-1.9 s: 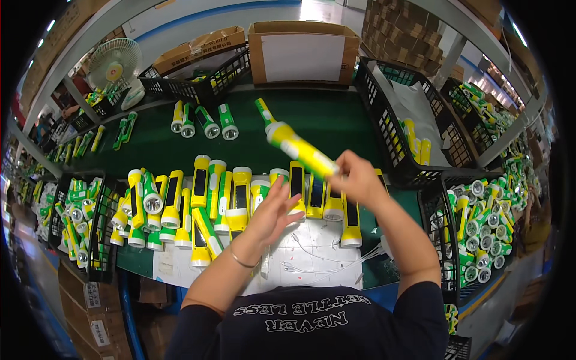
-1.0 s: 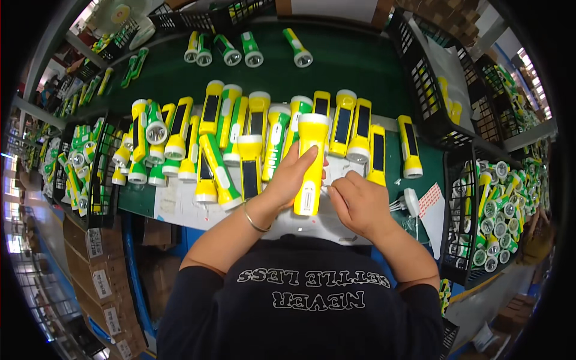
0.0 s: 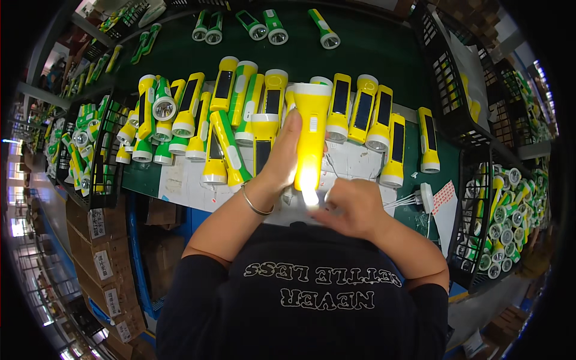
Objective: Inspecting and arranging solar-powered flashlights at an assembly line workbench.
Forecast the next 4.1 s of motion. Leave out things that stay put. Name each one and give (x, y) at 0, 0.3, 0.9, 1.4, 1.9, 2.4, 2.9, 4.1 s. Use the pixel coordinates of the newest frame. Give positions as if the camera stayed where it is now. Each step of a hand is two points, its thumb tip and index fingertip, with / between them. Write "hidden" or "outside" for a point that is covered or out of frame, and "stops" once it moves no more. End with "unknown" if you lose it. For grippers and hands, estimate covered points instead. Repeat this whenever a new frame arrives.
yellow-green solar flashlight: (311, 137) (318, 157) (323, 166) (321, 157) (332, 156) (328, 139) (482, 86) (465, 85)
yellow-green solar flashlight: (324, 29) (324, 29) (324, 29) (324, 29) (324, 29) (324, 29) (324, 29) (331, 166)
white charging cable: (335, 173) (335, 173) (335, 173) (340, 170) (357, 174) (373, 187) stops
left hand: (298, 116)/(318, 122) (332, 152)/(324, 134) (279, 187)/(288, 158) (324, 190)/(315, 158) (331, 184)/(321, 151) (341, 158)/(327, 134) (323, 143)/(324, 112) (330, 140)/(349, 147)
right hand: (316, 209)/(336, 205) (351, 158)/(372, 167) (368, 184)/(369, 140) (334, 172)/(340, 163) (349, 172)/(350, 174) (346, 187)/(352, 169) (473, 92)/(484, 102) (383, 155)/(383, 129)

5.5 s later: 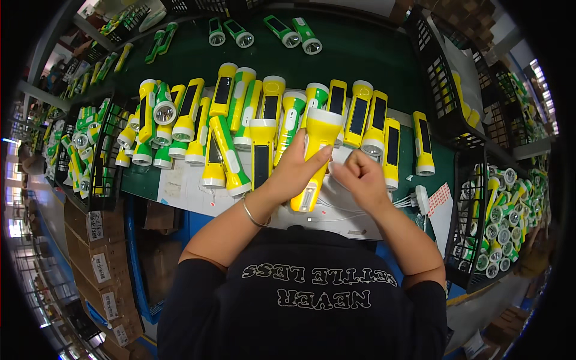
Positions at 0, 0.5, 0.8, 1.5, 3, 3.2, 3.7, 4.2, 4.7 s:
yellow-green solar flashlight: (315, 160) (320, 169) (321, 170) (326, 160) (332, 200) (335, 166) (336, 186) (337, 185) (330, 187)
white charging cable: (347, 205) (347, 205) (347, 205) (350, 175) (379, 201) stops
left hand: (330, 148)/(326, 138) (282, 187)/(281, 167) (305, 208)/(304, 174) (319, 190)/(312, 158) (330, 230)/(347, 209) (322, 195)/(322, 165) (332, 212)/(337, 186) (337, 223)/(346, 205) (344, 211)/(347, 193)
right hand: (329, 171)/(350, 178) (357, 189)/(357, 143) (342, 181)/(341, 144) (341, 171)/(341, 171) (371, 166)/(360, 156) (356, 144)/(356, 146) (373, 147)/(361, 148) (366, 161)/(361, 158) (366, 139)/(358, 149)

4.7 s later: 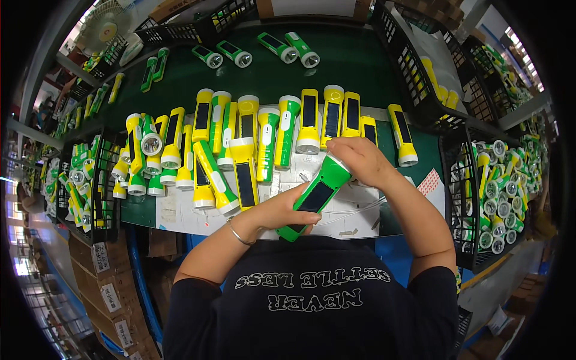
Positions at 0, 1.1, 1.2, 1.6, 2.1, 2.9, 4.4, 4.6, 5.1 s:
yellow-green solar flashlight: (316, 196) (309, 188) (310, 184) (307, 199) (300, 187) (314, 166) (444, 85) stops
green-yellow solar flashlight: (302, 49) (302, 49) (302, 49) (302, 49) (302, 49) (302, 49) (326, 173) (304, 167) (298, 170)
left hand: (320, 218)/(324, 201) (318, 206)/(320, 176) (320, 210)/(322, 179) (330, 204)/(325, 196) (297, 164)/(320, 166) (312, 138)/(323, 144) (305, 125)/(349, 146) (301, 137)/(325, 147) (299, 144)/(312, 153)
right hand: (331, 147)/(328, 157) (315, 191)/(297, 168) (317, 182)/(301, 163) (321, 154)/(323, 158) (345, 137)/(338, 146) (309, 203)/(312, 206) (346, 118)/(321, 113) (335, 124)/(324, 111) (331, 187)/(333, 185)

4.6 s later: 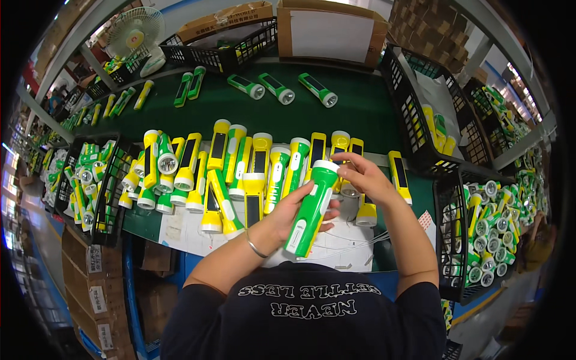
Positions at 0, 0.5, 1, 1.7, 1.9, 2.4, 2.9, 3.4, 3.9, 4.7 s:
green-yellow solar flashlight: (312, 209) (307, 211) (311, 213) (318, 234) (319, 241) (303, 210) (303, 215) (299, 216) (300, 221) (302, 212)
white charging cable: (351, 238) (351, 238) (351, 238) (351, 238) (351, 238) (351, 238) (351, 238) (351, 238) (351, 238) (322, 227)
left hand: (310, 183)/(330, 193) (308, 189)/(318, 197) (311, 189)/(322, 196) (332, 196)/(334, 191) (331, 198)/(337, 195) (304, 191)/(310, 196) (298, 191)/(309, 192) (309, 206)/(307, 195) (269, 241)/(272, 218) (306, 235)/(295, 206)
right hand: (340, 174)/(332, 161) (333, 227)/(334, 225) (308, 243)/(304, 242) (303, 262)/(304, 271) (303, 266)/(301, 273) (330, 235)/(326, 242) (316, 248)/(324, 245) (316, 221)/(336, 225) (338, 237)/(334, 199) (319, 225)/(320, 224)

